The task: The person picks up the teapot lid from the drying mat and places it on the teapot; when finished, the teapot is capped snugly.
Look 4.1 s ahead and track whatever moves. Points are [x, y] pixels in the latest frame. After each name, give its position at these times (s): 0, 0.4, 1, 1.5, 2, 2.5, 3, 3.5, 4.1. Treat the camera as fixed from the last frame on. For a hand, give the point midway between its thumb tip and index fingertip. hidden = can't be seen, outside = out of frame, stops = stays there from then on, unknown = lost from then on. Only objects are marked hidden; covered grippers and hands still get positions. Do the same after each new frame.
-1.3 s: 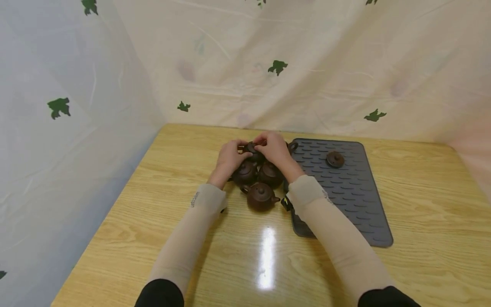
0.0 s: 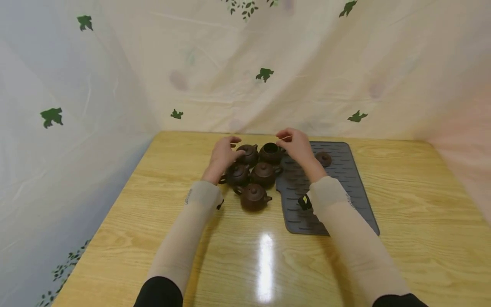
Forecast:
round dark brown clay teapot lid: [324, 159] [324, 159] [324, 159] [322, 160] [321, 160] [321, 160] [315, 154] [296, 147] [275, 145]
left hand: [244, 145] [251, 143] [260, 148] stops
right hand: [277, 139] [294, 139] [316, 146] [325, 152] [325, 158] [325, 156] [317, 150] [299, 144] [278, 142]

